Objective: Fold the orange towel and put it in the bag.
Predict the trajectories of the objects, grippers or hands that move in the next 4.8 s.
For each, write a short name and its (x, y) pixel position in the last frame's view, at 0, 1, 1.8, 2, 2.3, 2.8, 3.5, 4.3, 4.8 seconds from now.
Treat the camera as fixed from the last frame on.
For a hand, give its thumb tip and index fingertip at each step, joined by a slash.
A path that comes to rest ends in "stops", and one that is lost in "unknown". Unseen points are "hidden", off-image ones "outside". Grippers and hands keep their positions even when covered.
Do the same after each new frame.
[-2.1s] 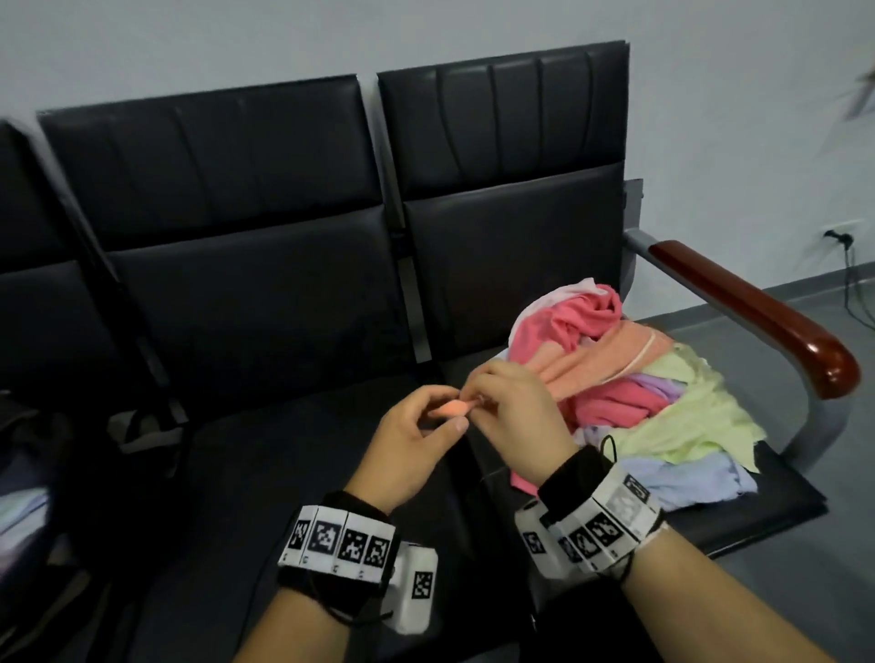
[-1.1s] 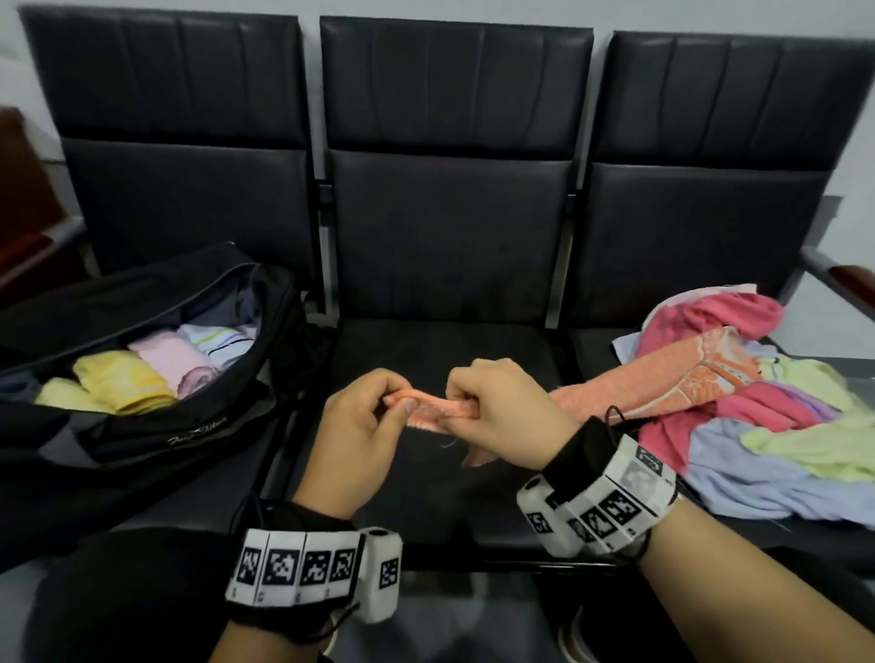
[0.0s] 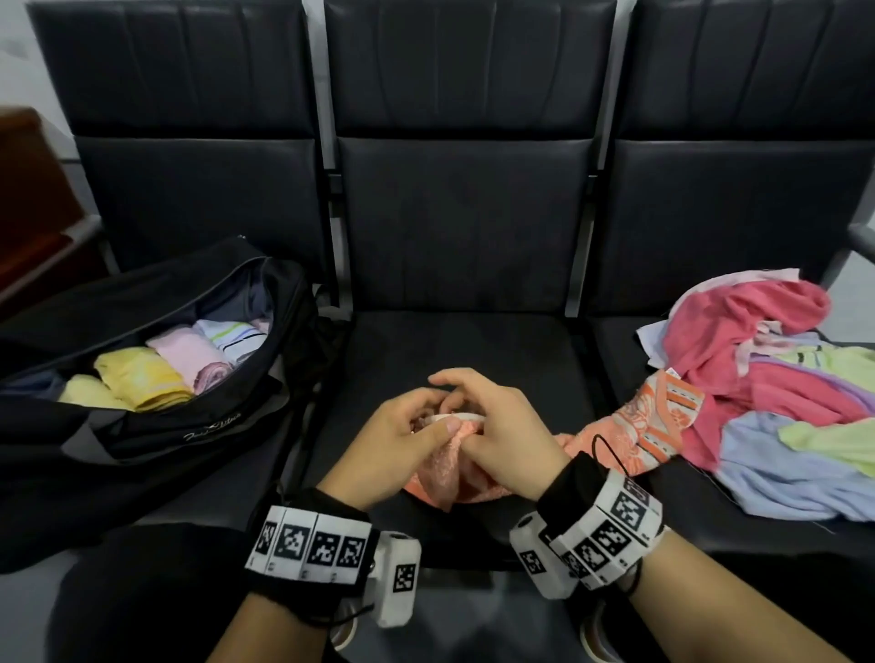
orange patterned towel: (563, 454) (439, 453) (485, 475) (479, 474) (451, 464) (465, 443) (487, 474) (475, 485) (433, 447)
left hand: (452, 420)/(462, 403) (208, 334)/(220, 335) (470, 417)/(477, 405) (440, 399)/(438, 404) (360, 365)/(364, 366) (337, 327)/(340, 334) (478, 388)/(485, 360) (473, 405)/(499, 392) (398, 352)/(418, 333)
right hand: (465, 434)/(428, 382) (527, 418)/(533, 424) (473, 410)/(455, 410) (468, 420)/(462, 416) (517, 442)/(517, 445) (566, 384)/(563, 359) (516, 404)/(508, 406) (470, 399)/(475, 404) (512, 467)/(519, 462)

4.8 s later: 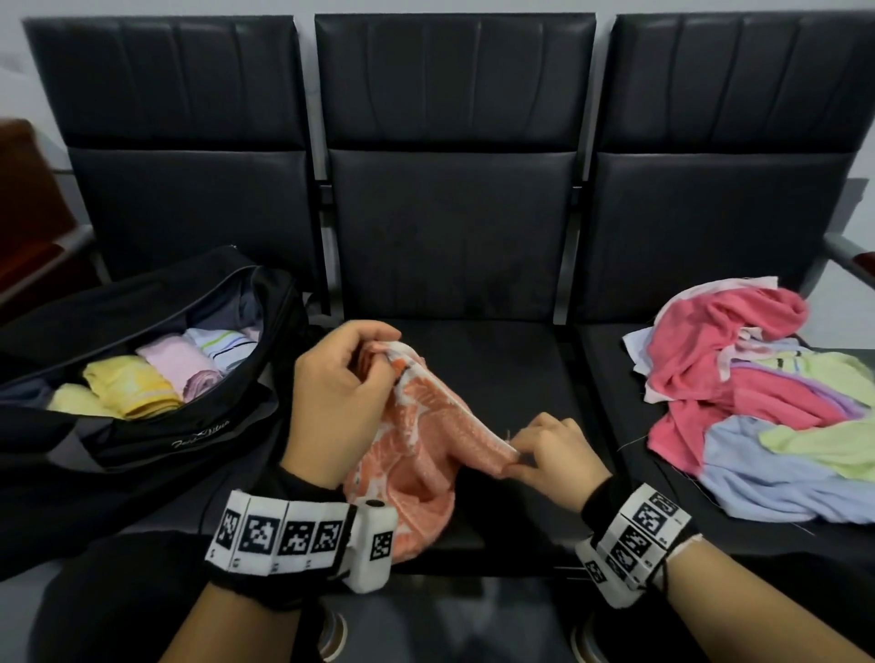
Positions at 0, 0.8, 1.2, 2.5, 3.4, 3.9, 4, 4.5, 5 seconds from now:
orange patterned towel: (417, 451) (405, 422) (426, 316) (442, 320) (463, 461) (460, 446) (460, 446) (458, 453) (473, 469)
left hand: (381, 357)/(400, 338) (261, 331)/(274, 310) (203, 212)/(217, 188) (302, 357)/(317, 347) (347, 419)/(355, 412) (358, 393)/(365, 388) (359, 392)/(364, 386) (353, 455)/(368, 446) (370, 465)/(379, 454)
right hand: (497, 471)/(504, 466) (549, 371)/(549, 368) (638, 209)/(632, 197) (594, 359)/(592, 342) (574, 417)/(577, 398) (555, 392)/(559, 379) (553, 393)/(557, 381) (540, 449)/(550, 451) (555, 439)/(550, 428)

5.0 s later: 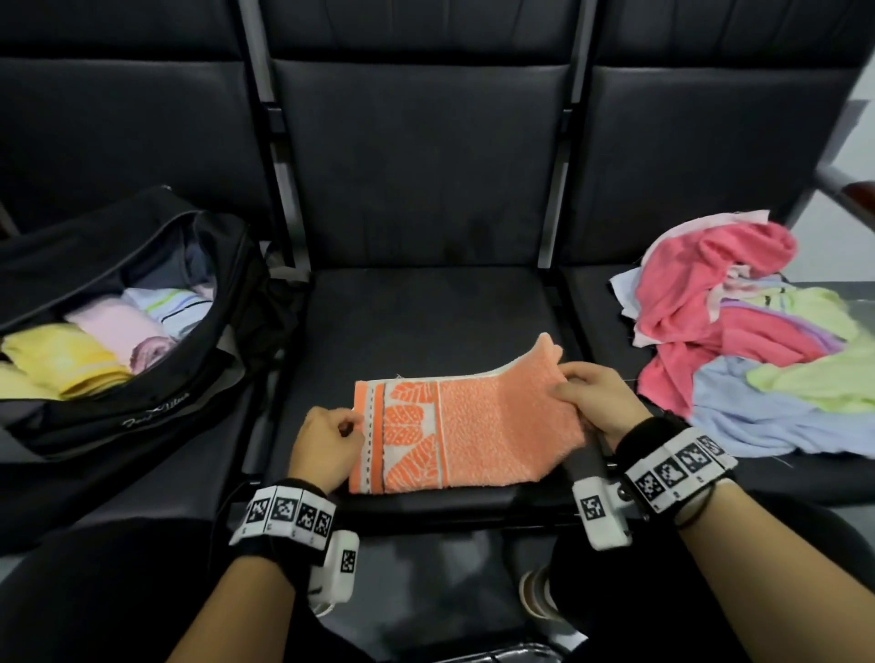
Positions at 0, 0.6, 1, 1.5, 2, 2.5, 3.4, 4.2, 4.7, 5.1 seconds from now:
orange patterned towel: (465, 428) (417, 430) (408, 426) (403, 426) (403, 421) (415, 425) (435, 429) (438, 447) (421, 423) (327, 414)
left hand: (354, 430)/(363, 417) (377, 428)/(369, 406) (364, 441)/(376, 401) (351, 448)/(361, 415) (375, 443)/(388, 431) (380, 461)/(404, 448) (386, 425)/(388, 426) (384, 435)/(381, 421) (393, 441)/(392, 384) (348, 420)/(343, 375)
right hand: (551, 392)/(544, 381) (416, 420)/(405, 397) (442, 438)/(424, 420) (424, 478)/(412, 472) (448, 481)/(414, 474) (460, 463)/(435, 433) (473, 417)/(481, 409) (466, 431)/(476, 425) (442, 414)/(450, 393) (316, 369)/(301, 331)

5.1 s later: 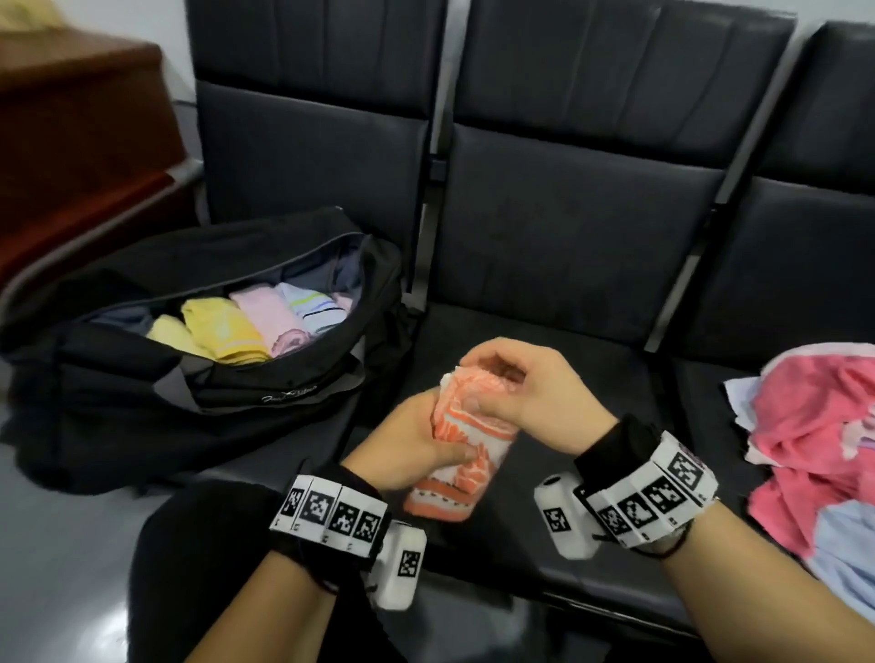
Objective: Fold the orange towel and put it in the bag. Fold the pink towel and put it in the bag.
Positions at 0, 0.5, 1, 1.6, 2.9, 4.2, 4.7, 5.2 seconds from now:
orange patterned towel: (462, 444) (287, 349) (211, 286) (164, 328) (100, 371) hidden hidden hidden
black duffel bag: (219, 349) (219, 349) (258, 350) (261, 356) (232, 326) (227, 325) (253, 327) (253, 327)
left hand: (474, 455)/(474, 411) (286, 339)/(288, 318) (65, 304)/(69, 324) (64, 367)/(39, 354) outside (55, 276)/(32, 246) (540, 322)/(543, 306) (775, 430)/(784, 423)
right hand: (468, 401)/(464, 364) (290, 349)/(297, 316) (217, 287)/(225, 259) (165, 327)/(170, 304) (94, 361)/(102, 359) (186, 275)/(183, 247) (633, 360)/(626, 327) outside

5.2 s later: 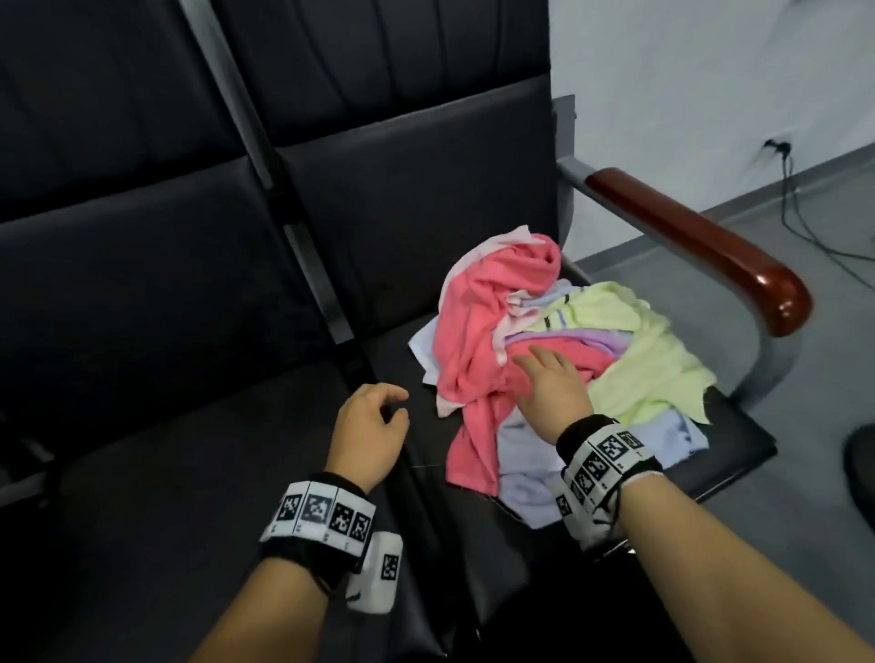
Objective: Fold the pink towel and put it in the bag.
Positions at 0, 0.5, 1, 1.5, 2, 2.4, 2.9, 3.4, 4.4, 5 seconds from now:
bright pink towel: (481, 321) (474, 321) (480, 334) (353, 456) (224, 570) (222, 572) outside outside outside outside
left hand: (401, 413)/(408, 398) (408, 420)/(418, 405) (407, 459)/(399, 417) (181, 602)/(175, 603) outside outside outside outside outside outside
right hand: (519, 385)/(515, 356) (492, 383)/(478, 370) (400, 424)/(384, 415) outside/(125, 629) outside outside (193, 630)/(175, 619) (188, 594)/(177, 594) outside (216, 594)/(191, 582)

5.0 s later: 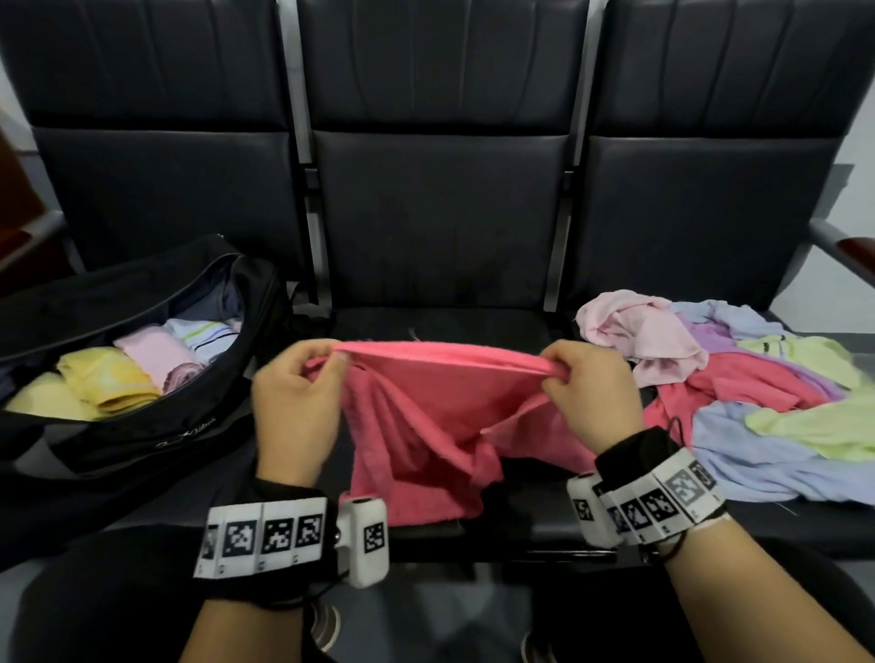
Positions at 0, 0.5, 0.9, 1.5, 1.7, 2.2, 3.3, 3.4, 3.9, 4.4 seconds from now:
bright pink towel: (437, 417) (411, 391) (440, 377) (441, 441) (440, 446) (451, 460) (372, 407) (378, 400) (400, 390) (425, 391)
left hand: (341, 354)/(348, 350) (242, 316)/(252, 310) (336, 292)/(344, 280) (431, 387)/(437, 386) (441, 394)/(447, 383) (444, 416)/(465, 396) (231, 323)/(245, 296) (222, 316)/(235, 290) (190, 296)/(208, 273) (200, 248)/(222, 229)
right hand: (551, 384)/(537, 370) (566, 369)/(539, 354) (560, 356)/(552, 361) (457, 408)/(458, 413) (444, 406)/(448, 409) (436, 411)/(449, 411) (528, 398)/(534, 388) (542, 362)/(547, 362) (573, 313)/(576, 314) (620, 238)/(625, 212)

